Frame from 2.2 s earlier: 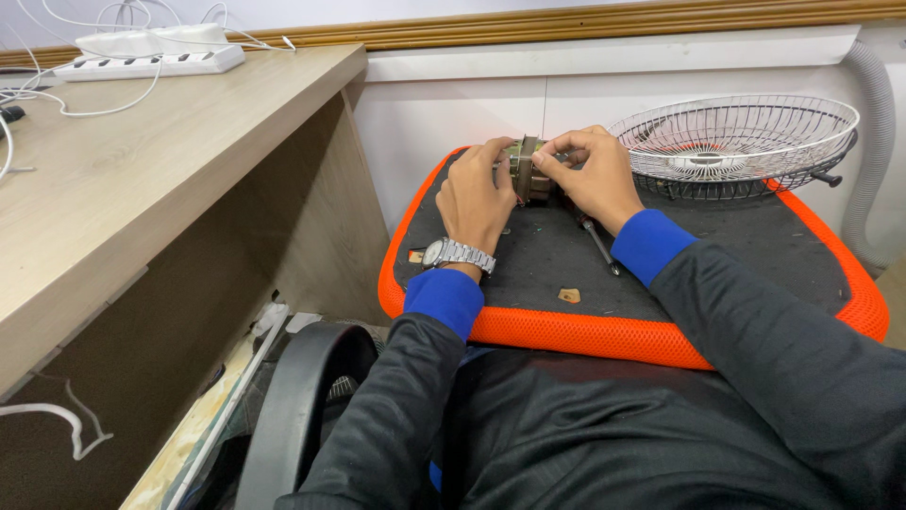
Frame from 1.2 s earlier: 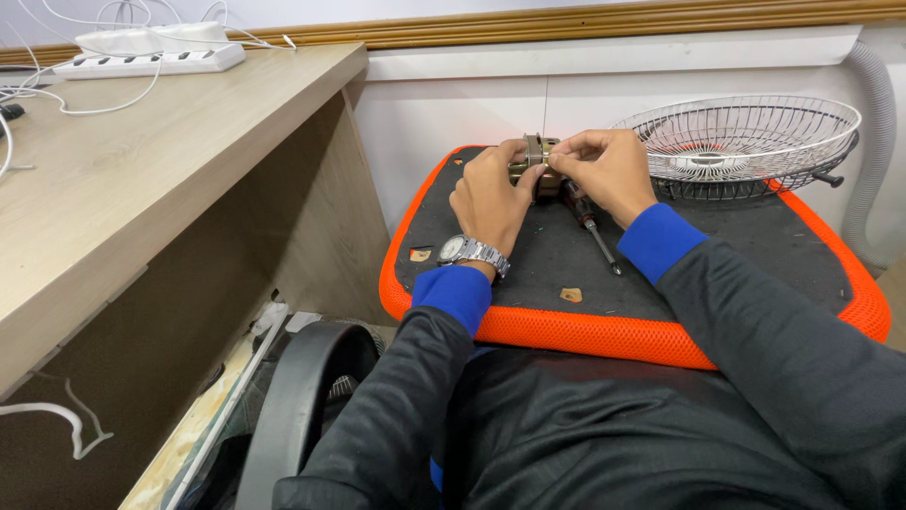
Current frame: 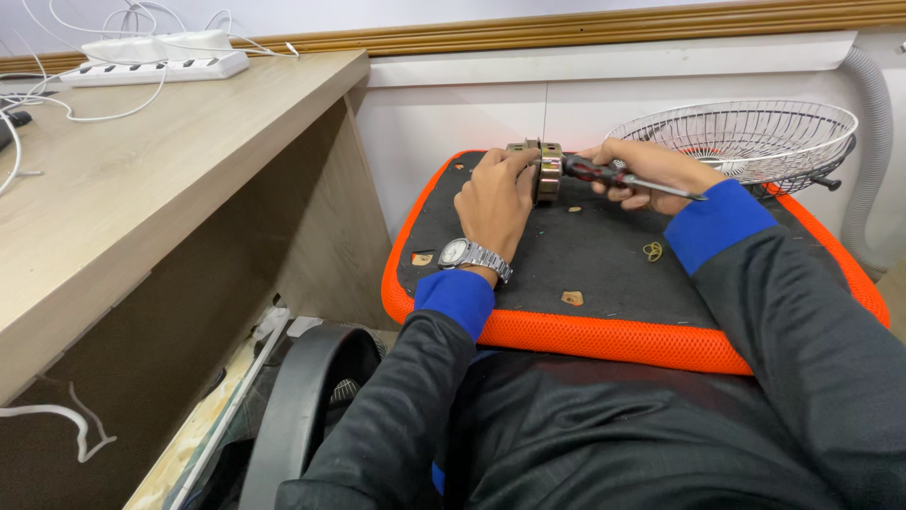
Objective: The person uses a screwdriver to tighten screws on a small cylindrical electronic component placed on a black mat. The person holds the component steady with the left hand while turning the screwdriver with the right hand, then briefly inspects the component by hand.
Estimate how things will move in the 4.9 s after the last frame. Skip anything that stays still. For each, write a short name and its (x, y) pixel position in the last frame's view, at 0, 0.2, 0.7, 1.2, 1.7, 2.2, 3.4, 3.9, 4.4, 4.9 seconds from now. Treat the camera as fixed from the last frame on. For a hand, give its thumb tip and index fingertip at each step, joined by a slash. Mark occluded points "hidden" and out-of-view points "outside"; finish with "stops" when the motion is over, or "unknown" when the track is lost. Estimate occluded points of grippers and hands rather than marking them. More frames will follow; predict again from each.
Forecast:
small cylindrical metal motor: (541, 169) (542, 168) (545, 163) (531, 158) (528, 158) stops
red and black screwdriver: (623, 177) (614, 147) (638, 106) (647, 112) (630, 113) (627, 116) (624, 112) (625, 110) (624, 115) (618, 120)
left hand: (529, 168)/(534, 153) (530, 169)/(538, 157) (561, 185)/(540, 159) (535, 166)/(519, 151) (530, 164)/(515, 149) (528, 164)/(516, 149) (526, 164)/(514, 149) (525, 163)/(514, 149) (524, 165)/(502, 142) (523, 165)/(495, 144)
right hand: (598, 160)/(580, 171) (615, 119)/(597, 126) (653, 99)/(721, 66) (653, 111)/(741, 68) (636, 112)/(718, 68) (634, 115)/(712, 77) (638, 113)/(701, 64) (643, 107)/(703, 62) (641, 101)/(694, 64) (632, 113)/(691, 72)

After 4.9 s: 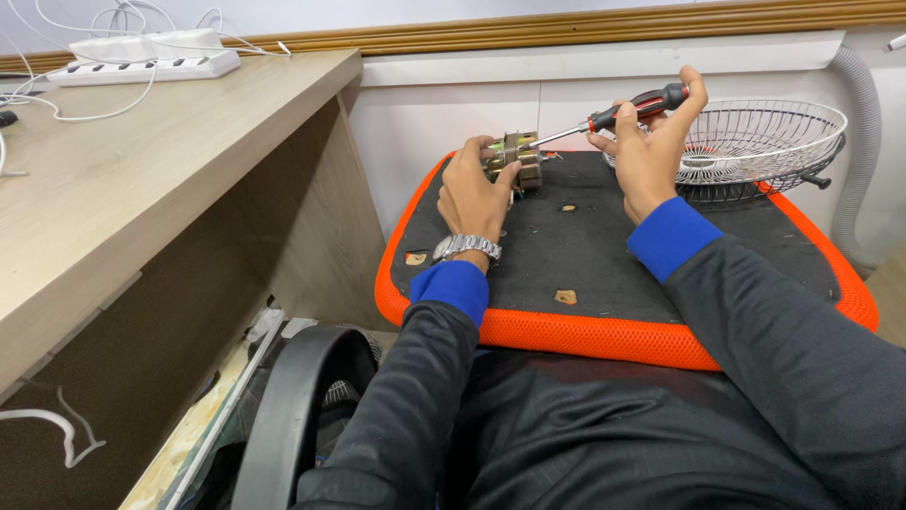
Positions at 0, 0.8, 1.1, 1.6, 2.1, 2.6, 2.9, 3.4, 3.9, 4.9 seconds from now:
left hand: (516, 164)/(488, 143) (504, 163)/(487, 152) (503, 163)/(487, 152) (502, 164)/(488, 152) (503, 166)/(489, 150) (506, 170)/(495, 153) (507, 164)/(486, 152) (542, 168)/(481, 153) (536, 166)/(480, 154) (524, 171)/(480, 155)
right hand: (624, 112)/(682, 70) (620, 109)/(675, 72) (632, 98)/(674, 71) (643, 106)/(665, 82) (637, 97)/(669, 72) (629, 108)/(680, 70) (619, 116)/(668, 71) (624, 112)/(671, 70) (623, 107)/(665, 73) (628, 103)/(668, 65)

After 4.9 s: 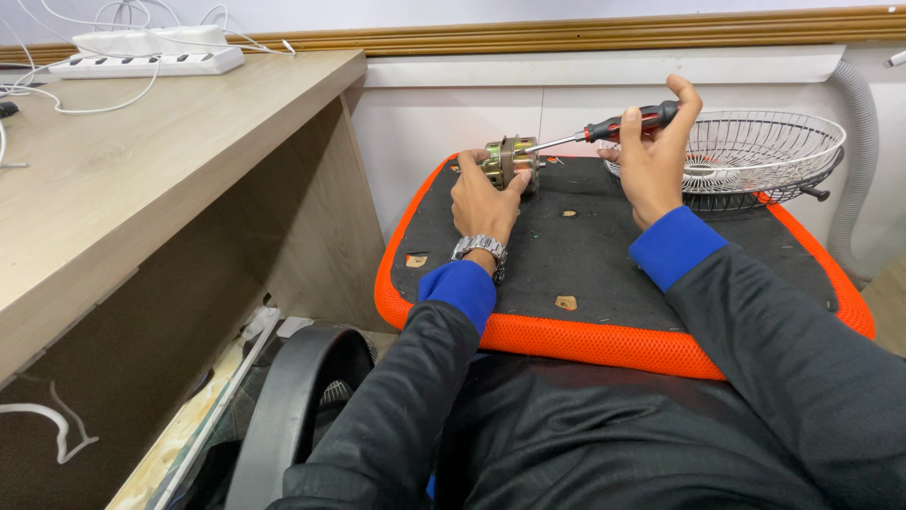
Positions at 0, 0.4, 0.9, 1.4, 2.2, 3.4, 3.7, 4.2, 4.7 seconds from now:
left hand: (525, 175)/(482, 158) (515, 175)/(485, 153) (512, 182)/(488, 155) (515, 182)/(488, 153) (507, 168)/(488, 151) (507, 181)/(482, 151) stops
right hand: (630, 110)/(671, 74) (628, 109)/(670, 74) (633, 127)/(677, 83) (627, 118)/(671, 75) (625, 119)/(662, 83) (625, 125)/(662, 84) (622, 129)/(668, 80) (632, 119)/(654, 88) (626, 118)/(649, 89)

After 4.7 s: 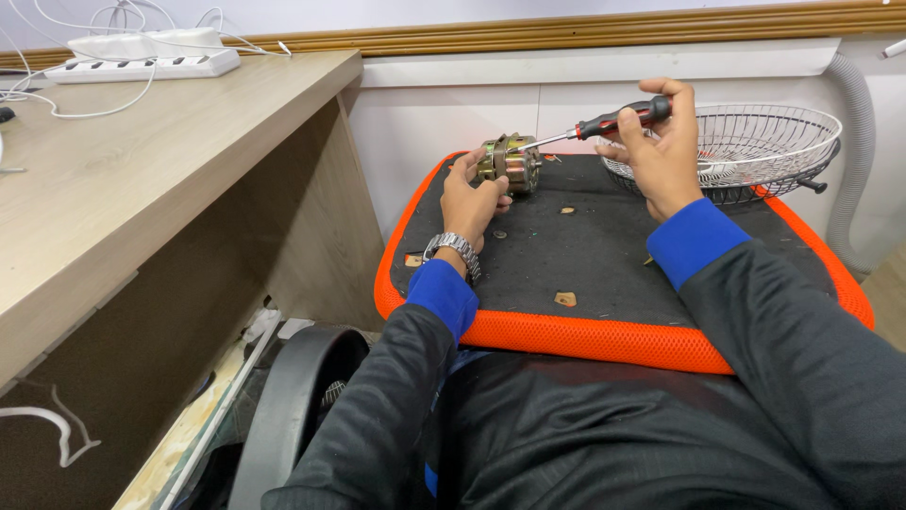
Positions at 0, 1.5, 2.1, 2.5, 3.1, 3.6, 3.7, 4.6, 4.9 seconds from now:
right hand: (624, 115)/(645, 85) (622, 115)/(648, 94) (628, 118)/(656, 85) (629, 117)/(659, 86) (624, 126)/(659, 91) (629, 126)/(667, 83) (627, 123)/(661, 79) (630, 117)/(659, 89) (628, 115)/(653, 92)

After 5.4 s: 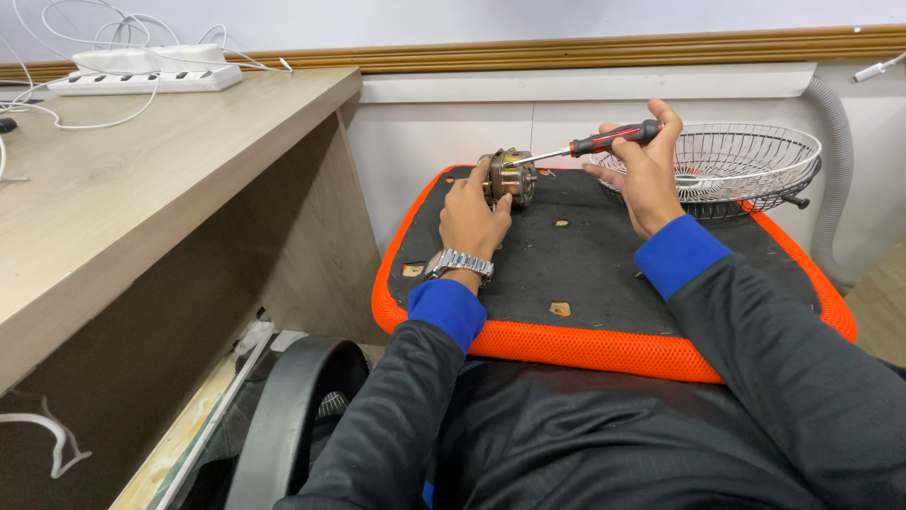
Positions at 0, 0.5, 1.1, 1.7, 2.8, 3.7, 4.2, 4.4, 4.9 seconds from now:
right hand: (621, 140)/(652, 104) (618, 143)/(648, 106) (621, 133)/(651, 104) (621, 142)/(666, 116) (616, 140)/(665, 111) (617, 140)/(658, 109) (615, 137)/(646, 117) (618, 145)/(664, 120) (613, 142)/(650, 113)

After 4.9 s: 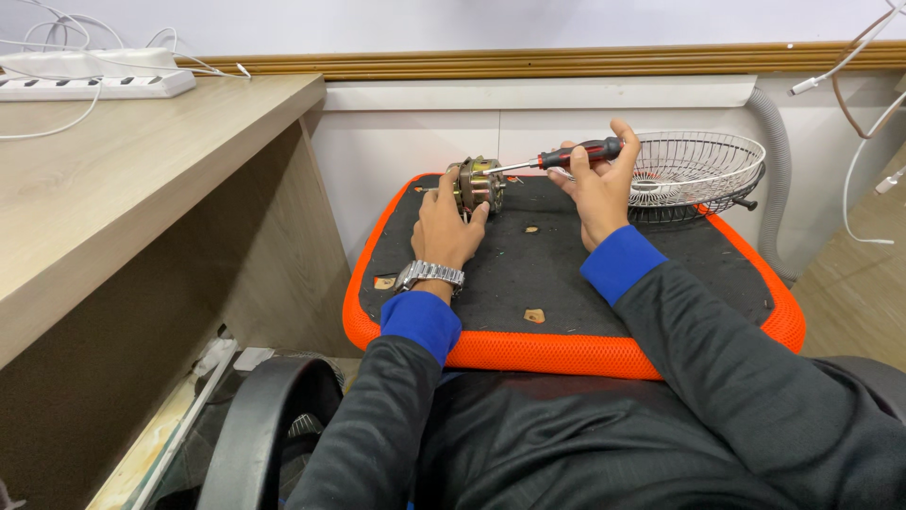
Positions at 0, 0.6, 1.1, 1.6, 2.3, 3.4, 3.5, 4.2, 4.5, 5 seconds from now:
red and black screwdriver: (556, 159) (557, 163) (554, 161) (552, 160) (519, 188) (564, 151) stops
right hand: (578, 150)/(612, 122) (580, 160)/(613, 136) (580, 154)/(612, 125) (582, 149)/(611, 125) (529, 170)/(556, 136) (582, 152)/(637, 114) (579, 151)/(634, 114) (574, 154)/(622, 122) (579, 150)/(624, 117) (583, 146)/(616, 115)

